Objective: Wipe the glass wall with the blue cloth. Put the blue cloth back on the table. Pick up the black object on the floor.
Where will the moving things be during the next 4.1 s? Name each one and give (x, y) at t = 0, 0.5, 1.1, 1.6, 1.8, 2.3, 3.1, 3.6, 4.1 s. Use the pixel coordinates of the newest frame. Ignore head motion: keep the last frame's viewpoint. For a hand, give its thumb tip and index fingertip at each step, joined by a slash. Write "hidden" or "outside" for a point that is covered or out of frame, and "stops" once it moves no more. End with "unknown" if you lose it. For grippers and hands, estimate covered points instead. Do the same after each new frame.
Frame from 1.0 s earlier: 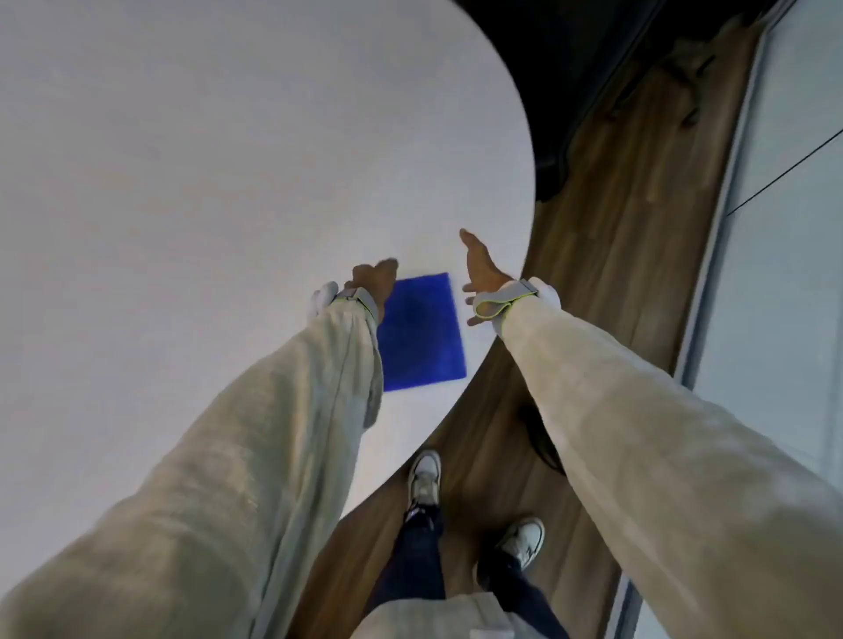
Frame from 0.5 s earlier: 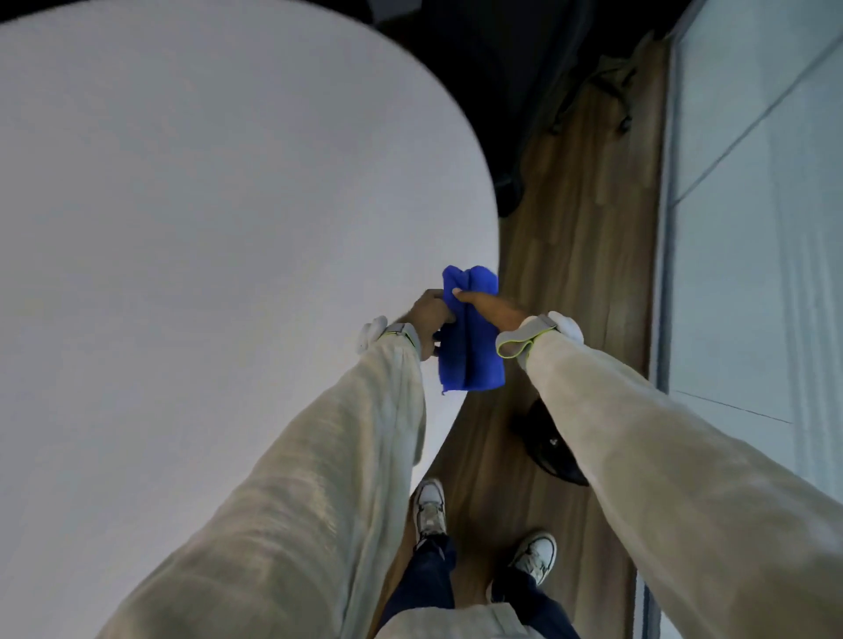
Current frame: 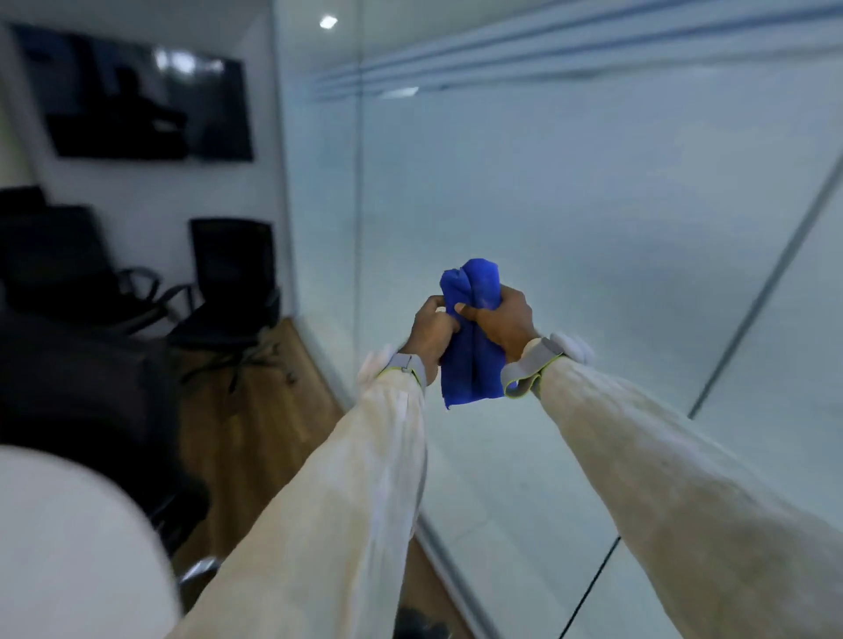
blue cloth: (472, 333) outside (803, 279) (428, 398) (275, 515) outside hidden hidden hidden
round glossy black object: (419, 628) (419, 628) (419, 628) (419, 628) (419, 628) (419, 628) (419, 628) outside outside
left hand: (456, 329)/(467, 302) (791, 164)/(790, 113) (712, 280)/(697, 248) (403, 373)/(392, 374) (229, 509)/(206, 511) outside outside outside (446, 634)/outside
right hand: (460, 308)/(468, 301) outside (787, 270)/(786, 253) (426, 380)/(432, 375) (268, 504)/(286, 481) outside (425, 630)/(442, 624) outside (479, 619)/(496, 626)

